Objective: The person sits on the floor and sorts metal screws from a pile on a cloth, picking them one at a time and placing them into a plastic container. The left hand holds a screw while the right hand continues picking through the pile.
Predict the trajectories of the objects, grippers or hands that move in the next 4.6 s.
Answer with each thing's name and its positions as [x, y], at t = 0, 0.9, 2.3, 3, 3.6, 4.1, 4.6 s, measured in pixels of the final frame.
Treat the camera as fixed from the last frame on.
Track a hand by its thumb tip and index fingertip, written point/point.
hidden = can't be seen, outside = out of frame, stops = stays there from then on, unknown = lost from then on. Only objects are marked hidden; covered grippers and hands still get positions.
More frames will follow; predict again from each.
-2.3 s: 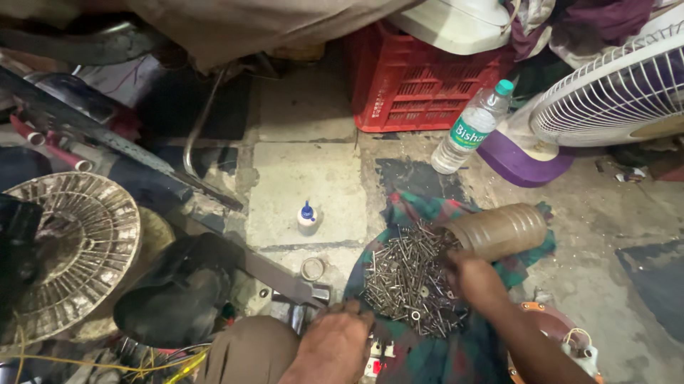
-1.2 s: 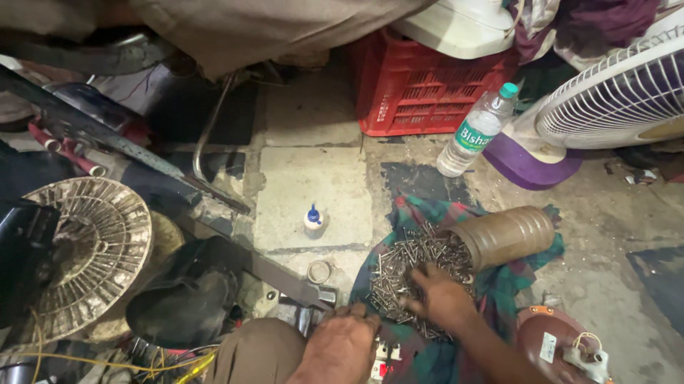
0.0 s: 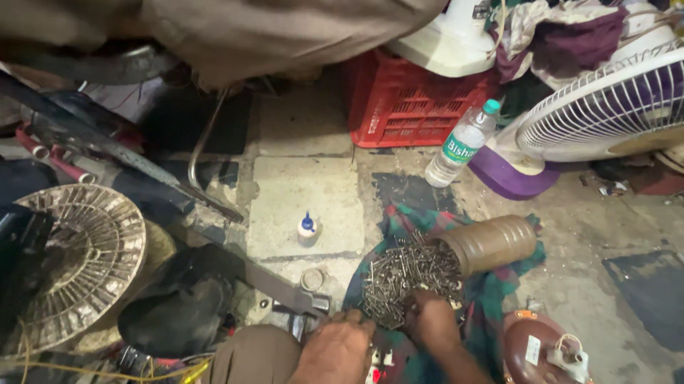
right hand: [409, 310]/[408, 303] [403, 316]/[416, 291] [465, 329]/[469, 333] [424, 311]/[427, 288] [428, 303]/[430, 287] [419, 312]/[416, 284] [442, 300]/[442, 289]

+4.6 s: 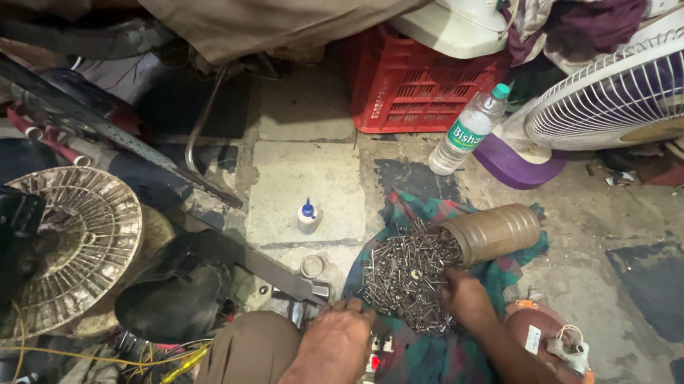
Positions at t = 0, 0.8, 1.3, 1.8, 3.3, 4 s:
single metal screw: hidden hidden hidden hidden [438, 261] [376, 305]
left hand: [358, 339]/[367, 324] [360, 338]/[366, 326] [359, 336]/[368, 323] [363, 336]/[369, 323] [365, 339]/[369, 326] [365, 316]/[374, 302]
right hand: [442, 288]/[442, 277] [423, 303]/[422, 291] [427, 288]/[426, 257] [425, 296]/[426, 281] [450, 260]/[443, 255] [385, 307]/[375, 309]

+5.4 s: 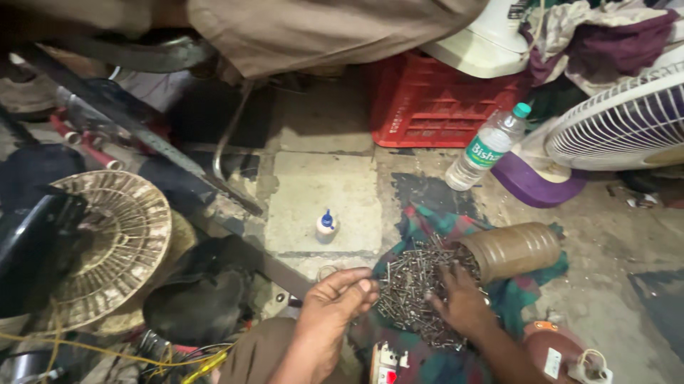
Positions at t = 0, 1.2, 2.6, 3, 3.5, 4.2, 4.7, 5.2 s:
single metal screw: [375, 279] [370, 286] [374, 289] [374, 289] [371, 288] [368, 293] stops
left hand: [365, 285]/[369, 275] [357, 293]/[363, 282] [362, 295]/[369, 284] [362, 295]/[369, 284] [359, 295]/[366, 284] [356, 298]/[364, 287] stops
right hand: [428, 293]/[444, 262] [436, 325]/[448, 288] [475, 311]/[475, 294] [462, 305]/[460, 282] [439, 319]/[432, 286] [434, 326]/[433, 296] [424, 297]/[427, 279] [405, 295]/[403, 263]

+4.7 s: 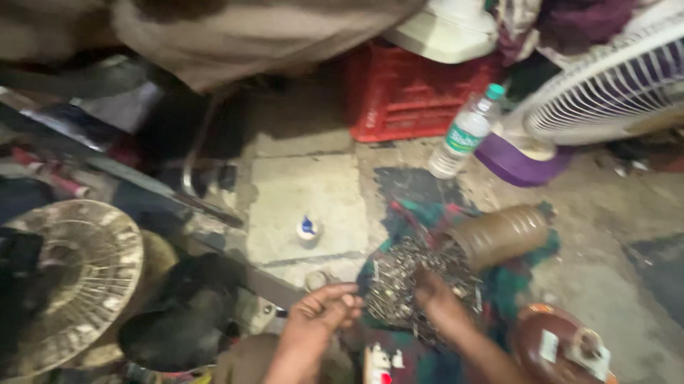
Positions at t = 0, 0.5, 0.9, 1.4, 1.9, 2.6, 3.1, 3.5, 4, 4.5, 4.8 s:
right hand: [422, 288]/[423, 269] [401, 289]/[396, 257] [442, 313]/[438, 296] [422, 279]/[418, 266] [424, 312]/[411, 288] [399, 322]/[391, 291] [426, 303]/[423, 282] [440, 289]/[434, 271] [431, 280]/[428, 265] [439, 325]/[427, 287] [439, 308]/[431, 272]

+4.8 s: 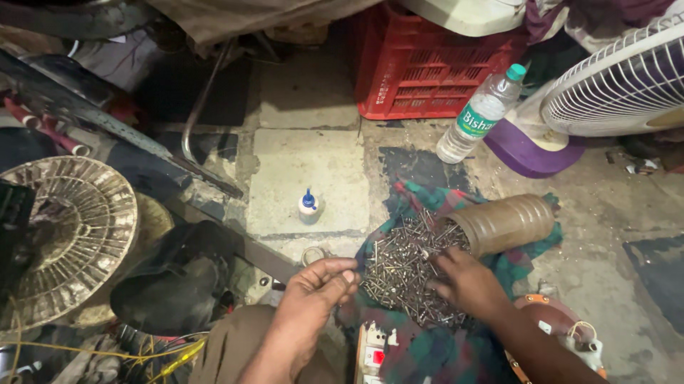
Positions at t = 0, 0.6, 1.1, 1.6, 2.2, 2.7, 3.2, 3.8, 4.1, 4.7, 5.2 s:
right hand: [433, 292]/[429, 257] [424, 301]/[426, 285] outside/[425, 368] [460, 303]/[444, 274] [419, 294]/[426, 266] [435, 295]/[436, 272] [462, 279]/[466, 261] [461, 284]/[450, 265] [512, 235]/[525, 226] [434, 266]/[453, 230] [448, 284]/[442, 260]

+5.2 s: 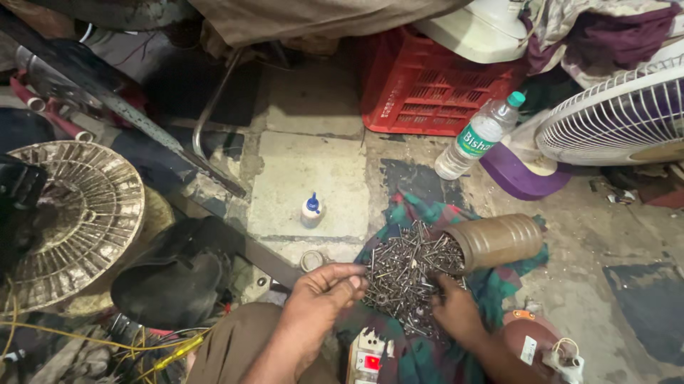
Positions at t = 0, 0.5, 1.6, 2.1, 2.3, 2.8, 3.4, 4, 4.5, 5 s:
brown ribbed plastic jar: [495, 241] [495, 241] [497, 248] [491, 257] [504, 263] [489, 241] stops
right hand: [437, 298]/[431, 274] [426, 286]/[440, 260] [503, 231]/[495, 241] [496, 255]/[512, 257] [513, 253]/[507, 262] [499, 236]/[503, 242] [495, 265]/[493, 265] [448, 275]/[459, 247] [440, 311]/[441, 302] [444, 302]/[450, 296]

